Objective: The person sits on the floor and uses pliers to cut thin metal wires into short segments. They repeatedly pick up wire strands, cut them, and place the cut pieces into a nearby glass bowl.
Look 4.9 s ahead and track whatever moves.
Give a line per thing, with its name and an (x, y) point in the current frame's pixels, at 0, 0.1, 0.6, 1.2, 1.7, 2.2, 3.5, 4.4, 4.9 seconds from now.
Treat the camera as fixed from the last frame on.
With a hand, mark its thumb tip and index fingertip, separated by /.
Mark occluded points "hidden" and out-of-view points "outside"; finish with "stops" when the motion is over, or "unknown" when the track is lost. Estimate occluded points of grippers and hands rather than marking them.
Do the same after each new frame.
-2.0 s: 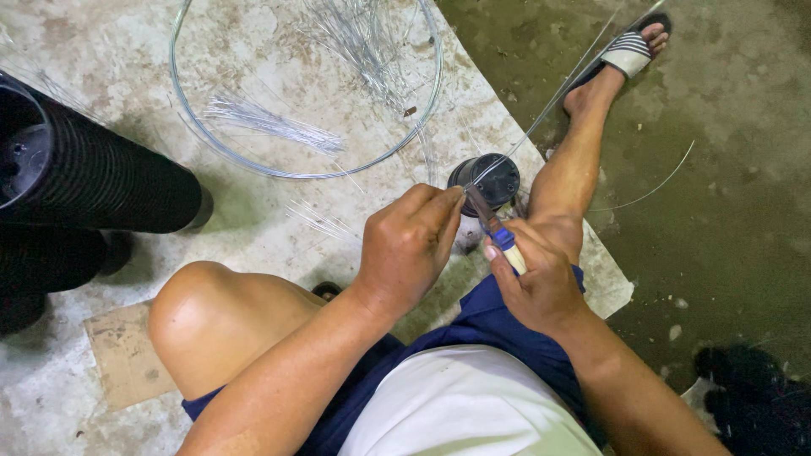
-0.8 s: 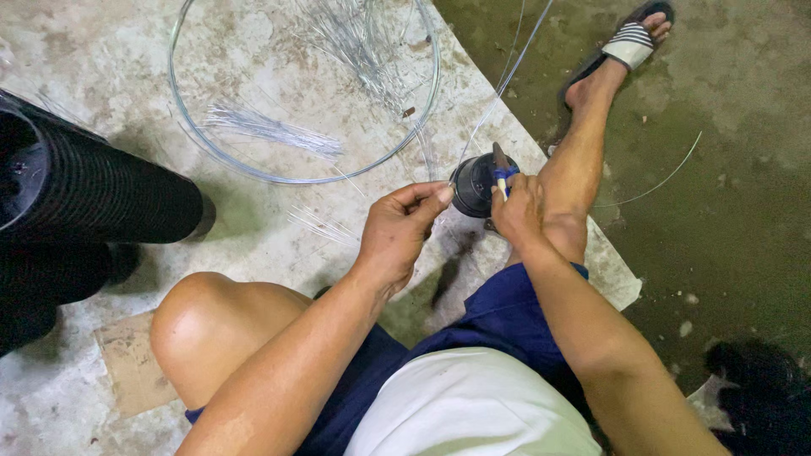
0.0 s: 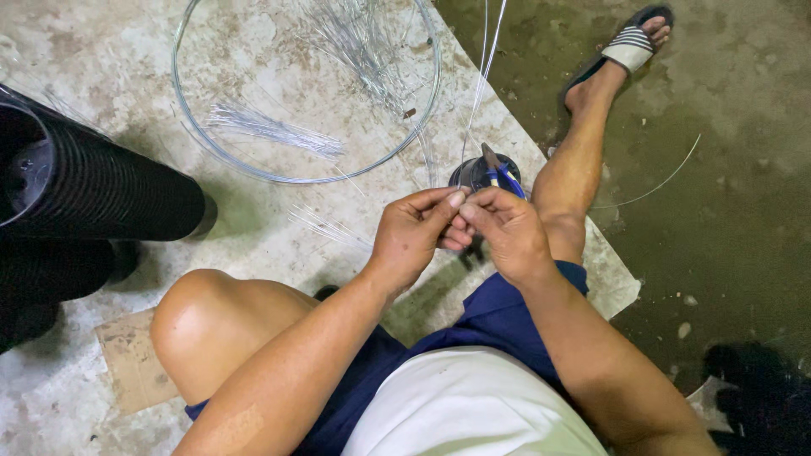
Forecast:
twisted multi-strand wire with hook: (476, 104) (474, 108) (459, 172) (425, 167) (468, 152) (430, 143) hidden hidden hidden
left hand: (458, 199)/(470, 196) (460, 201)/(474, 203) (464, 213)/(470, 209) (446, 204)/(450, 217) (461, 231)/(459, 246) (457, 220)/(425, 181) (364, 126)/(341, 100) (425, 185)/(416, 164) (430, 210)/(423, 189)
right hand: (466, 209)/(463, 208) (476, 208)/(472, 214) (478, 223)/(479, 230) (452, 245)/(459, 246) (463, 201)/(455, 198) (435, 151)/(436, 154) (437, 244)/(442, 249) (448, 230)/(445, 233) (456, 225)/(454, 220)

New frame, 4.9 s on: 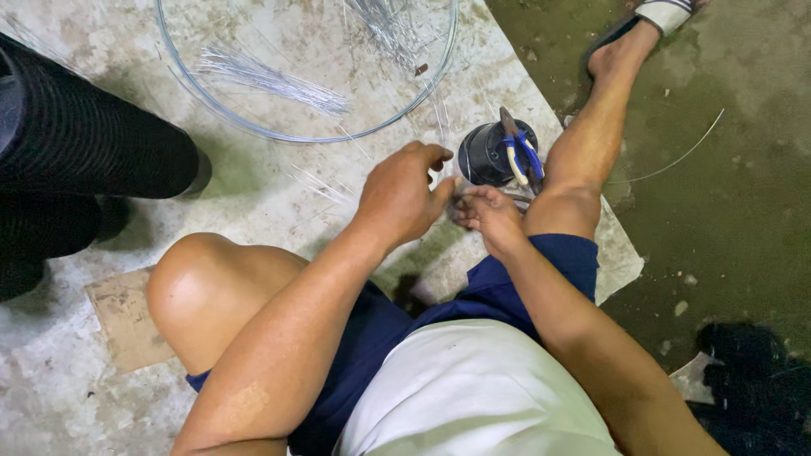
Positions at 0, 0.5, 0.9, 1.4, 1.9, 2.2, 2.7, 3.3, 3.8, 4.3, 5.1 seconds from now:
long thin wire strand: (461, 187) (534, 179) (576, 149) (500, 131) (422, 147) (424, 146) (420, 105) (478, 123) (448, 112) (406, 172) (391, 144)
left hand: (453, 183)/(446, 160) (484, 228)/(495, 213) (447, 193)/(460, 182) (340, 94)/(307, 65) (371, 80)/(385, 76) (373, 82)/(384, 69) (411, 100)/(423, 97) (466, 138)/(470, 127) (437, 112)/(451, 108) (383, 83)/(402, 80) (324, 45)/(336, 37)
right hand: (468, 197)/(466, 192) (538, 172)/(534, 158) (583, 139)/(579, 119) (525, 172)/(537, 142) (480, 211)/(474, 183) (477, 215)/(470, 190) (450, 216)/(444, 199) (489, 109)/(499, 93) (459, 113)/(466, 85) (423, 192)/(418, 194) (448, 215)/(444, 224)

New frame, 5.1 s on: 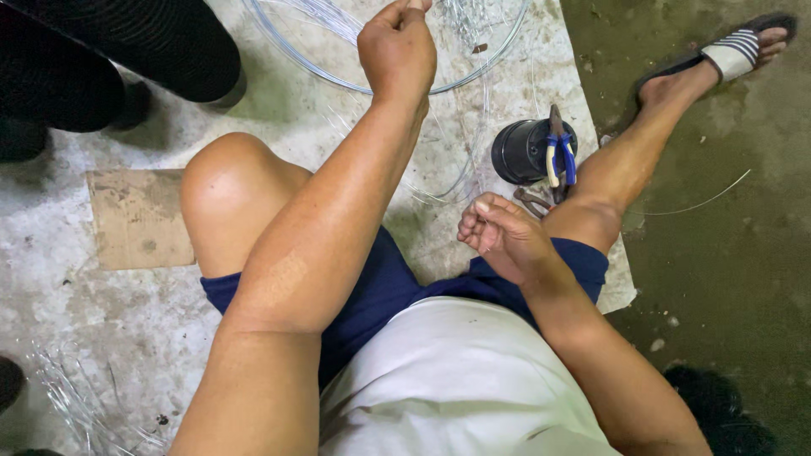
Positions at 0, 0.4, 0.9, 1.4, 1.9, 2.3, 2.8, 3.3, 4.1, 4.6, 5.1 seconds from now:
long thin wire strand: (450, 120) (454, 121) (507, 188) (535, 183) (540, 181) (538, 179) (537, 179) (541, 166) (561, 168) (553, 174) (564, 184)
left hand: (415, 4)/(427, 0) outside/(427, 23) outside (534, 188)/(533, 177) (542, 176)/(539, 178) (536, 171)/(534, 172) (540, 177)/(534, 178) (535, 161)/(512, 176) (559, 175)/(556, 169) (548, 171)/(528, 188) (564, 190)/(556, 184)
right hand: (484, 205)/(479, 212) (487, 207)/(485, 220) (509, 193)/(507, 199) (532, 194)/(530, 194) (547, 190)/(538, 190) (544, 188)/(538, 188) (536, 185)/(531, 186) (550, 178)/(557, 168) (568, 178)/(560, 187) (562, 194)/(569, 176) (574, 189)/(564, 194)

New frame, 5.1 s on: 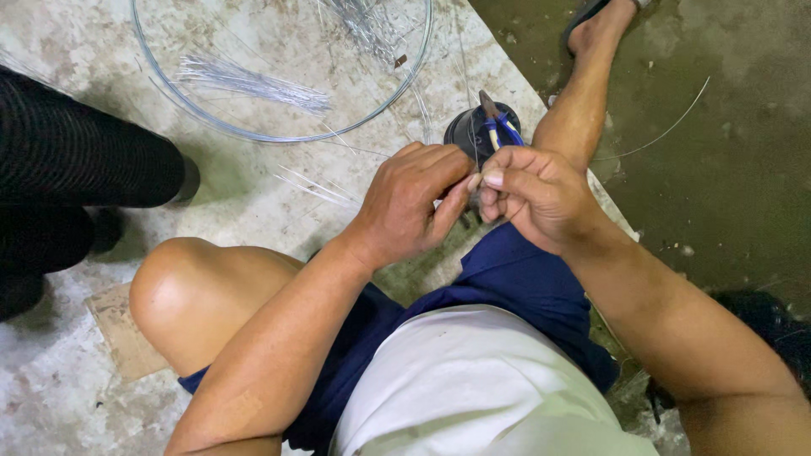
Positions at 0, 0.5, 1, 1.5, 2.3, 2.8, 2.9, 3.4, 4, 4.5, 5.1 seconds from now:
long thin wire strand: (479, 175) (473, 181) (470, 193) (487, 166) (402, 78) (223, 20) (218, 19) (211, 16) (381, 86) (441, 130) (463, 133)
long thin wire strand: hidden hidden hidden hidden hidden hidden hidden (391, 236) (421, 207) (448, 183) (475, 122)
left hand: (470, 186)/(459, 184) (469, 175)/(454, 196) (470, 190)/(469, 207) (470, 177)/(474, 163) (376, 88)/(388, 100) (226, 37)/(249, 47) (220, 37)/(248, 50) (211, 32)/(243, 41) (377, 95)/(398, 98) (427, 137)/(436, 142) (457, 136)/(459, 137)
right hand: (500, 172)/(493, 180) (479, 181)/(482, 178) (484, 206)/(481, 191) (508, 152)/(505, 160) (464, 21)/(446, 41) (361, 192)/(352, 182) (353, 189)/(350, 180) (403, 233)/(402, 228) (439, 195)/(435, 183) (462, 129)/(464, 121) (485, 112)/(501, 93)

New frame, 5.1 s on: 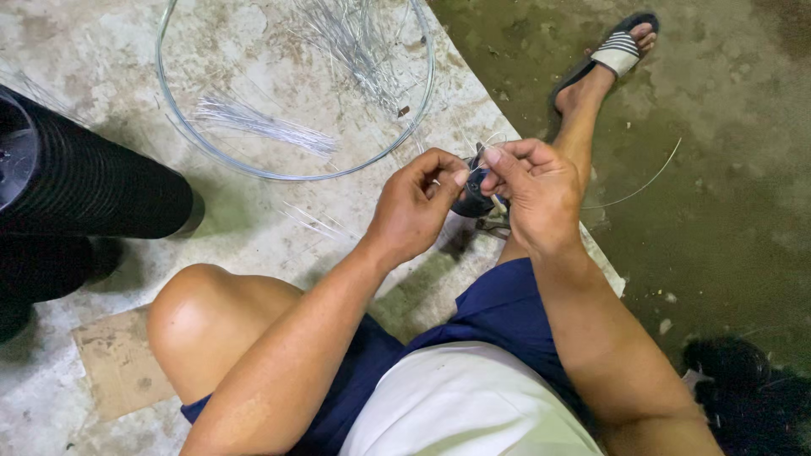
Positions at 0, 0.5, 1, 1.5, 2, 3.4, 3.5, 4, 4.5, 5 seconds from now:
long thin wire strand: (471, 171) (478, 174) (482, 190) (484, 195) (485, 197) (478, 205) (488, 206) (496, 215) (493, 196) (493, 204)
long thin wire strand: (483, 162) (492, 167) (497, 184) (498, 190) (499, 193) hidden hidden hidden hidden hidden
left hand: (468, 173)/(469, 174) (468, 188)/(470, 173) (473, 201)/(474, 190) (477, 204)/(480, 191) (474, 208)/(479, 195) (473, 213)/(474, 205) (477, 216)/(480, 207) (484, 223)/(493, 212) (483, 200)/(484, 191) (485, 213)/(487, 201)
right hand: (491, 154)/(505, 139) (517, 167)/(510, 164) (520, 185)/(512, 179) (517, 189)/(512, 183) (505, 198)/(503, 191) (498, 209)/(494, 197) (498, 201)/(495, 192) (509, 211)/(503, 211) (501, 209)/(499, 202) (505, 210)/(509, 204)

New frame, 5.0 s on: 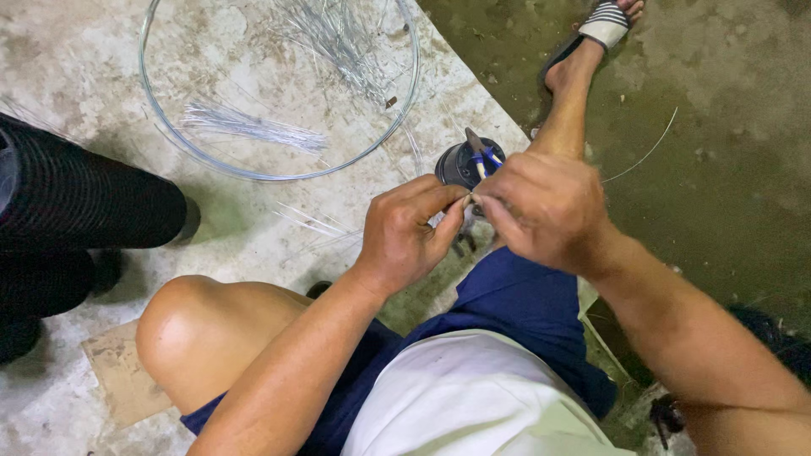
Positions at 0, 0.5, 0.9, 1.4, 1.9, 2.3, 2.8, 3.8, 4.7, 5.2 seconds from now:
long thin wire strand: (471, 196) (483, 217) (465, 192) (472, 211) (473, 214) (485, 235) (470, 215) (480, 217) (482, 230) (483, 234)
left hand: (464, 205)/(465, 194) (468, 228)/(476, 216) (457, 200)/(458, 192) (461, 223)/(469, 208) (459, 222)/(458, 206) (469, 243)/(479, 231) (458, 221)/(462, 213) (464, 229)/(464, 220) (472, 242)/(471, 233) (472, 245)/(472, 234)
right hand: (485, 202)/(487, 195) (490, 210)/(484, 210) (478, 207)/(474, 205) (486, 207)/(490, 201) (489, 202)/(479, 202) (494, 218)/(488, 226) (488, 219)/(480, 224) (486, 233)/(490, 213) (487, 221)/(485, 231) (492, 224)/(489, 233)

